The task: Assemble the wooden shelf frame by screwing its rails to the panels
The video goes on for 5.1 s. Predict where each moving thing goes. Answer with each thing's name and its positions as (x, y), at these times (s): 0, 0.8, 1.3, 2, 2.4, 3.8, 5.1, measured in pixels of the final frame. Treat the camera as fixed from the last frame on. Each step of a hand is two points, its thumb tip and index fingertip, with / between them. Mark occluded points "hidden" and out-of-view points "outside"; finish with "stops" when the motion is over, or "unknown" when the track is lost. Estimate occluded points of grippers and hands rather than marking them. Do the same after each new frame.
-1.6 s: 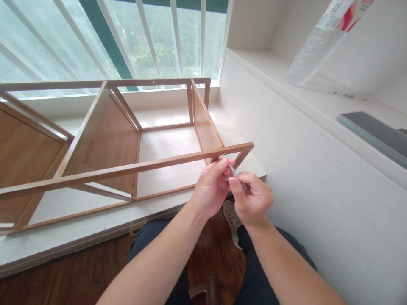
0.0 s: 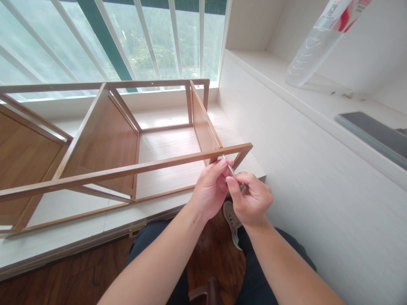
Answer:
right hand: (229, 178)/(231, 187) (229, 180)/(241, 173) (231, 180)/(244, 173) (228, 181)/(229, 189) (229, 180)/(241, 171) (229, 180)/(230, 188) (231, 181)/(231, 192)

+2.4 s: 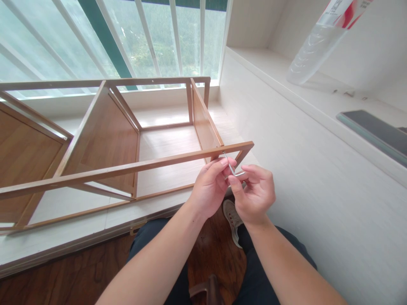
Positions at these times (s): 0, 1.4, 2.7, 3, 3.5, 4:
left hand: (229, 160)/(232, 166) (230, 159)/(231, 166) (233, 162)/(233, 169) (229, 160)/(231, 165) (229, 160)/(231, 164) (208, 173)/(218, 177)
right hand: (230, 178)/(242, 169) (230, 178)/(231, 186) (232, 180)/(232, 191) (229, 180)/(240, 177) (230, 177)/(239, 173) (230, 173)/(229, 182)

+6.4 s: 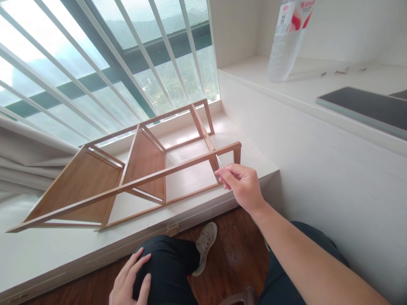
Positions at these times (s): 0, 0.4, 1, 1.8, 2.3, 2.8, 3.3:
right hand: (219, 169)/(217, 179) (219, 168)/(214, 174) (218, 169)/(214, 174) (226, 168)/(223, 173) (231, 167)/(228, 167) (226, 172)/(219, 173) (225, 171)/(219, 174)

